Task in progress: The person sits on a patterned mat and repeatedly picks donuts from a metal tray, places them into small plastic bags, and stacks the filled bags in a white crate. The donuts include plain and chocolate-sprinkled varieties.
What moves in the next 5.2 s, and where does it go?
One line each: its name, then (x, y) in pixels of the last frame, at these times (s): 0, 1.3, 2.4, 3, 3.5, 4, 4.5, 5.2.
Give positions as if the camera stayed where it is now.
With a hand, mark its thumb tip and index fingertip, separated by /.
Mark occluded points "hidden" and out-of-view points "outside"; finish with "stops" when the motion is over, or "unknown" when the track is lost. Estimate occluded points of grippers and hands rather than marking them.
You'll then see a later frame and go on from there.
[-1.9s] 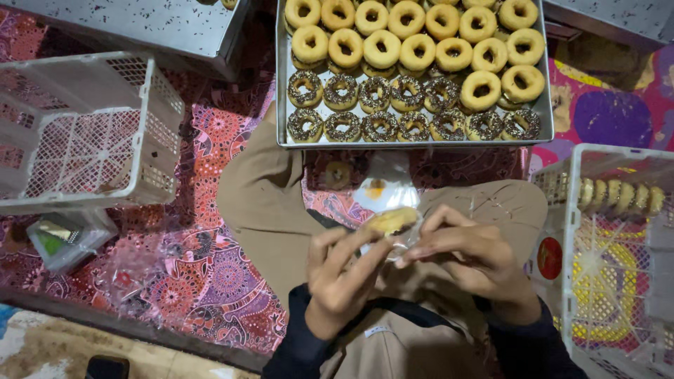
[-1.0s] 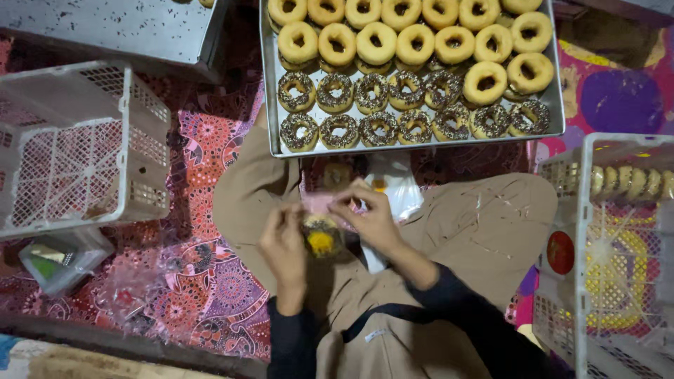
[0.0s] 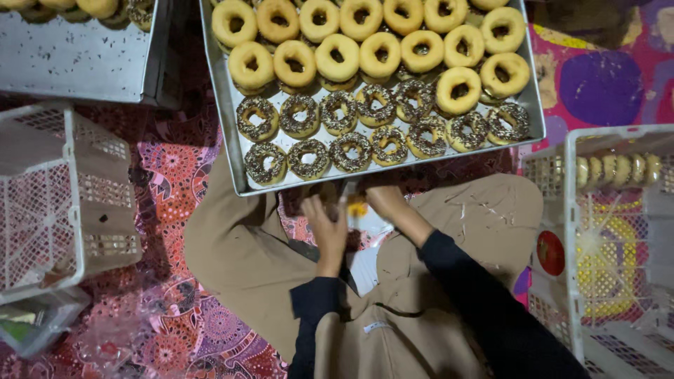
bagged donut: hidden hidden (325, 194) (325, 194) (384, 204) (470, 217) hidden hidden
chocolate-sprinkled donut: (458, 91) (382, 249) (412, 325) (291, 278) (332, 204) (476, 203) (588, 197) (595, 205)
clear bag with yellow label: (356, 206) (346, 240) (438, 357) (290, 280) (332, 203) (491, 202) (595, 197) (605, 206)
left hand: (343, 200)/(320, 194) (312, 222)/(326, 200) (398, 361)/(398, 344) (270, 287)/(267, 289) (313, 196)/(301, 196) (397, 241)/(413, 218) (364, 222)/(383, 202) (334, 210)/(349, 200)
right hand: (370, 195)/(361, 184) (395, 268)/(406, 232) (431, 314)/(429, 302) (305, 269)/(307, 277) (328, 196)/(336, 200) (447, 243)/(461, 206) (552, 202)/(606, 180) (556, 213)/(596, 195)

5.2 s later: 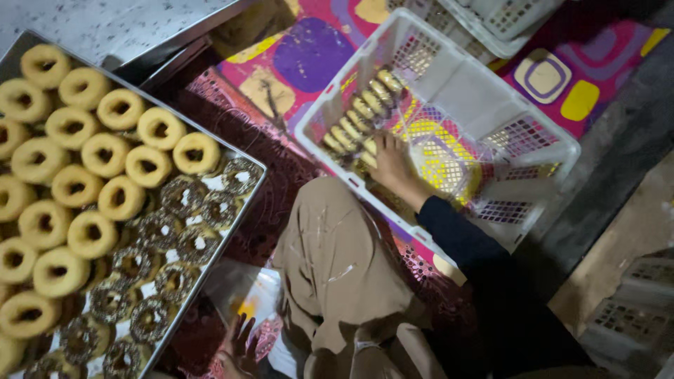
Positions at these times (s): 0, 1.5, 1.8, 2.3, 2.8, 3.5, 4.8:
bagged donut: hidden (356, 148) (372, 155) stops
bagged donut: hidden (367, 135) (381, 141) hidden hidden hidden hidden
chocolate-sprinkled donut: (370, 154) (349, 158) (364, 163) stops
clear bag with yellow label: (370, 154) (348, 160) (359, 166) (359, 166) (359, 166) (359, 166) hidden
clear bag with yellow label: hidden hidden hidden (235, 325) (243, 317) (257, 349) (204, 373)
left hand: (217, 352)/(235, 316) outside/(234, 354) (311, 373)/(306, 338) (251, 314)/(231, 318) (249, 310)/(241, 320) (280, 333)/(271, 312) (198, 376)/(208, 357)
right hand: (371, 168)/(375, 135) (357, 162)/(365, 132) (380, 148)/(384, 125) (316, 278)/(312, 269) (242, 292)/(235, 287) (303, 326)/(290, 321) (207, 154)/(213, 119)

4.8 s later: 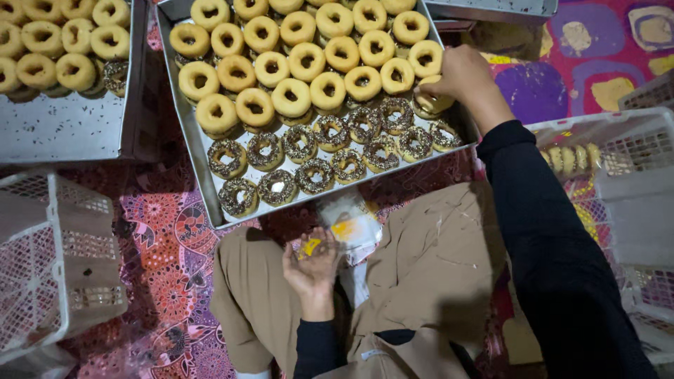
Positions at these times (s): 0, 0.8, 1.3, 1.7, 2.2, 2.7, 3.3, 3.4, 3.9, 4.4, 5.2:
chocolate-sprinkled donut: (433, 93) (354, 261) (390, 348) (362, 287) (267, 274) (262, 256) (305, 228) stops
chocolate-sprinkled donut: hidden (430, 107) (430, 107) (430, 107) (430, 107) (430, 107) (430, 107) (430, 107) (430, 107) (429, 105) (351, 268)
clear bag with yellow label: (312, 247) (347, 256) (388, 338) (368, 289) (270, 275) (262, 256) (305, 228) stops
clear bag with yellow label: hidden hidden hidden hidden hidden hidden hidden hidden (425, 214) (285, 228) (350, 273)
left hand: (289, 246)/(303, 240) (321, 254)/(329, 222) (365, 292)/(362, 284) (361, 325)/(357, 313) (255, 282)/(255, 278) (232, 270)/(232, 272) (292, 224)/(285, 218) (312, 227)/(301, 230) (388, 235)/(369, 209) (255, 229)/(273, 210) (328, 250)/(323, 220)
right hand: (422, 102)/(449, 81) (374, 277)/(374, 248) (390, 308)/(383, 294) (385, 323)/(379, 314) (291, 279)/(288, 268) (287, 258)/(284, 258) (382, 193)/(384, 187) (386, 201)/(386, 197) (395, 274)/(387, 235) (431, 128)/(458, 96) (367, 280)/(368, 264)

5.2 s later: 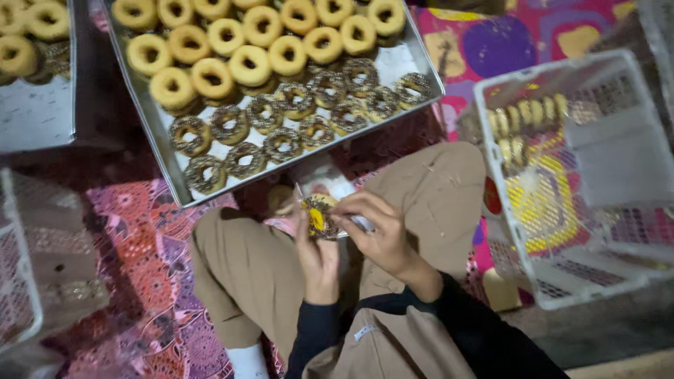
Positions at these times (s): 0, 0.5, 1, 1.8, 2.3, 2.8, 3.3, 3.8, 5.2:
chocolate-sprinkled donut: (320, 216) (363, 232) (292, 267) (279, 195) stops
chocolate-sprinkled donut: (359, 77) (359, 77) (359, 77) (359, 77) (359, 77) (359, 77) (353, 77) (322, 227) (298, 258)
clear bag with yellow label: (317, 216) (363, 234) (293, 266) (279, 195) stops
clear bag with yellow label: hidden hidden hidden (320, 205) (328, 209) (389, 153) (246, 212) (290, 210) (301, 262)
left hand: (302, 207)/(296, 181) (338, 269)/(336, 262) (243, 249)/(244, 245) (273, 203)/(260, 212) (334, 196)/(339, 193) (376, 202)/(367, 176) (222, 210)/(234, 197) (269, 205)/(272, 187) (259, 234)/(262, 232)
right hand: (336, 224)/(335, 209) (366, 263)/(356, 250) (401, 211)/(396, 190) (309, 188)/(304, 172) (347, 209)/(344, 204) (366, 211)/(365, 177) (352, 102)/(370, 61) (341, 245)/(341, 204) (341, 239)/(326, 214)

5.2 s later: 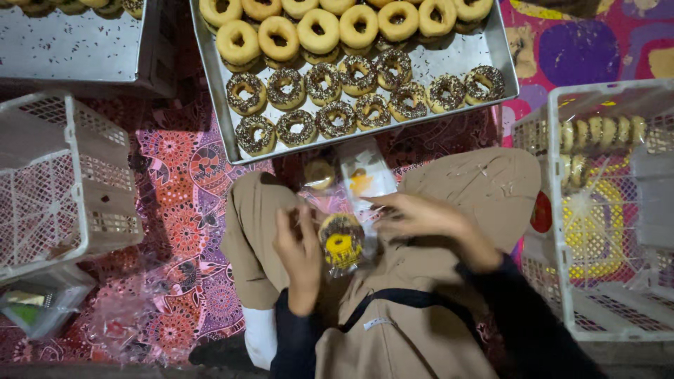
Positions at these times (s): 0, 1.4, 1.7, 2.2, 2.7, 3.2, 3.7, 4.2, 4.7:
chocolate-sprinkled donut: (340, 238) hidden hidden (320, 179) stops
chocolate-sprinkled donut: (393, 68) (393, 68) (393, 68) (393, 68) (390, 69) (363, 195) (386, 221) (415, 254) (317, 225)
clear bag with yellow label: (340, 242) hidden hidden (320, 179) stops
clear bag with yellow label: hidden (351, 179) (352, 183) (423, 160) (290, 181) (352, 191) (393, 246) (414, 253) (316, 219)
left hand: (307, 206)/(309, 204) (331, 178)/(319, 176) (335, 176)/(320, 176) (434, 211)/(427, 188) (263, 182)/(272, 175) (316, 196)/(326, 161) (378, 239)/(376, 216) (406, 278)/(402, 264) (293, 209)/(293, 209)
right hand: (382, 226)/(369, 198) (347, 152)/(343, 134) (355, 166)/(353, 160) (395, 209)/(401, 167) (384, 86)/(415, 65) (381, 225)/(388, 191) (420, 277)/(407, 264) (420, 286)/(414, 278) (330, 223)/(328, 204)

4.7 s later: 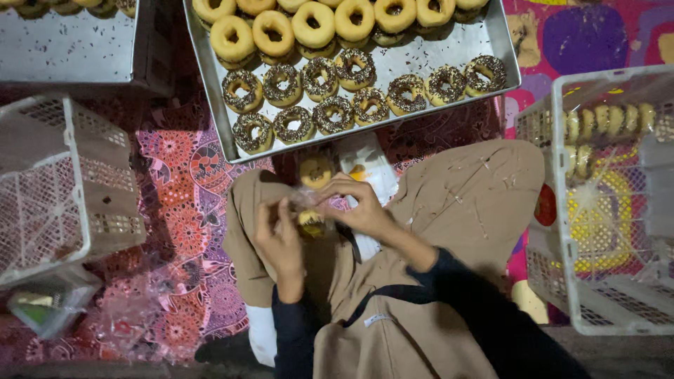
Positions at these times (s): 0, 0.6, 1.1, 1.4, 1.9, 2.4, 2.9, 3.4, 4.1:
chocolate-sprinkled donut: (311, 220) (319, 169) (314, 163) (317, 169) stops
chocolate-sprinkled donut: (355, 69) (355, 69) (355, 69) (355, 69) (355, 69) (339, 129) (327, 185) (323, 194) (370, 271)
clear bag with yellow label: (310, 214) (319, 169) (314, 163) (317, 169) stops
clear bag with yellow label: hidden hidden (352, 176) (359, 165) (305, 170) (275, 178) (303, 178) (317, 193) (369, 266)
left hand: (286, 205)/(286, 204) (310, 172)/(299, 181) (345, 184)/(335, 175) (354, 178)/(325, 161) (271, 169)/(278, 152) (247, 184)/(265, 156) (304, 180)/(302, 152) (320, 195)/(335, 152) (339, 239)/(359, 222)
right hand: (324, 217)/(322, 199) (358, 164)/(362, 159) (338, 142)/(343, 129) (372, 182)/(368, 180) (349, 168)/(345, 142) (364, 147)/(366, 105) (349, 221)/(355, 177) (345, 230)/(362, 195) (378, 244)/(366, 231)

